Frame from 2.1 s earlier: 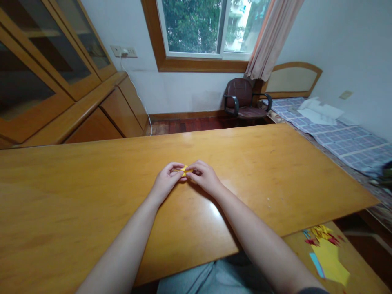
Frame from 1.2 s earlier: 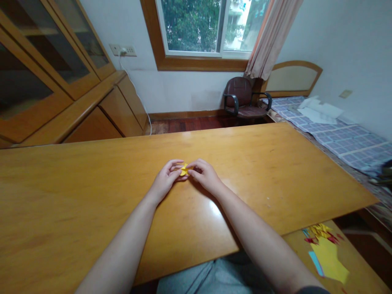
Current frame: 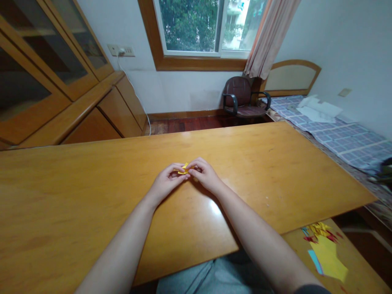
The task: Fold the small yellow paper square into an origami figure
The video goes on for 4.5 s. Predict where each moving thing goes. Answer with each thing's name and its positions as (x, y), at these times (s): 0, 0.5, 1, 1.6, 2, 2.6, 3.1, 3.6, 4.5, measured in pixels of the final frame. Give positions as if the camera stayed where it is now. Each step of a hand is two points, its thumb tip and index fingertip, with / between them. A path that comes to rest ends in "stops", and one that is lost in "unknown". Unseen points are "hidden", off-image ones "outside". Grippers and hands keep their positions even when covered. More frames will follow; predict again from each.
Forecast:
left hand: (187, 178)/(184, 174) (184, 173)/(181, 169) (184, 171)/(180, 166) (184, 172)/(180, 166) (182, 170)/(178, 167) (180, 169)/(176, 166) (179, 167)/(178, 164) (179, 168)/(179, 167) (178, 168)/(180, 163)
right hand: (190, 171)/(187, 171) (190, 171)/(185, 167) (188, 170)/(188, 170) (190, 169)/(189, 165) (188, 170)/(190, 161) (187, 170)/(186, 164) (187, 170)/(188, 162) (186, 171)/(187, 163) (187, 171)/(189, 161)

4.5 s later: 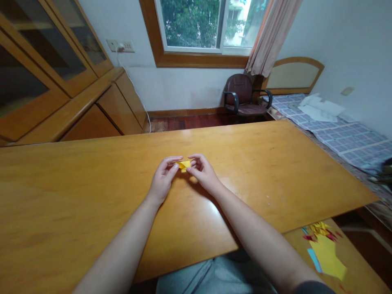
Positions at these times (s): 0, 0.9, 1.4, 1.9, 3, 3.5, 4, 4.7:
left hand: (178, 166)/(180, 161) (185, 171)/(183, 168) (182, 167)/(180, 165) (182, 168)/(180, 164) (178, 164)/(178, 165) (181, 167)/(181, 165) stops
right hand: (188, 170)/(190, 159) (190, 171)/(187, 170) (191, 169)/(188, 170) (188, 169)/(187, 166) stops

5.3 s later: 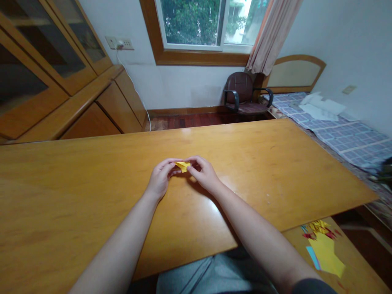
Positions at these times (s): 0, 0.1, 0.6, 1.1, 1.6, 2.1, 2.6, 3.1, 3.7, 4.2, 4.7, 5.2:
left hand: (177, 164)/(181, 162) (179, 165)/(182, 161) (180, 165)/(182, 162) (180, 164)/(182, 161) (178, 165)/(180, 164) (178, 162)/(180, 161) (180, 165)/(180, 162) (180, 164)/(180, 162) (183, 167)/(182, 166) (181, 167)/(182, 167) (183, 169)/(182, 168) (180, 165)/(181, 166)

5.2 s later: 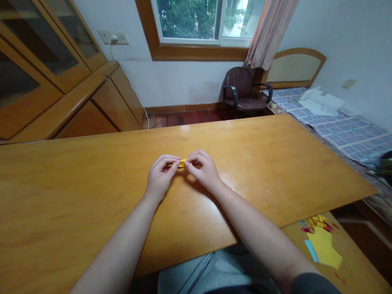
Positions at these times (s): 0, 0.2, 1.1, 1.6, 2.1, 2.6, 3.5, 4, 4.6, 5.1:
left hand: (178, 163)/(180, 164) (177, 161)/(178, 163) (179, 162)/(178, 162) (179, 161)/(177, 160) (180, 162)/(180, 162) (182, 170)/(186, 168) (182, 168)/(184, 166) stops

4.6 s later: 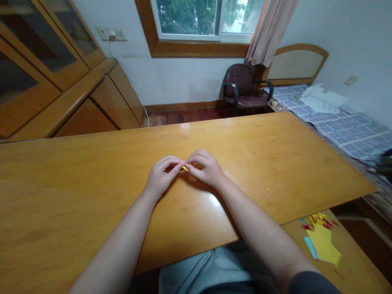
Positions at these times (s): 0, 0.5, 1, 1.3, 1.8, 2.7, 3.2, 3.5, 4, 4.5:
small folded yellow origami paper: (185, 167) (184, 164) (183, 164) (184, 165) (185, 162) (184, 161) (183, 162) (184, 159) (184, 163) (185, 166)
left hand: (183, 166)/(184, 166) (180, 166)/(181, 163) (182, 167)/(182, 164) (182, 167)/(182, 166) (179, 164)/(180, 164) (184, 165)/(181, 160) (177, 159)/(175, 155) (181, 161)/(179, 160) (182, 162)/(179, 161) (181, 164)/(178, 165)
right hand: (187, 166)/(186, 168) (189, 164)/(189, 166) (187, 165)/(186, 166) (187, 166)/(186, 166) (187, 167)/(185, 163) (189, 161)/(190, 159) (188, 164)/(189, 158) (188, 162)/(190, 155) (186, 163)/(187, 160) (186, 164)/(185, 163)

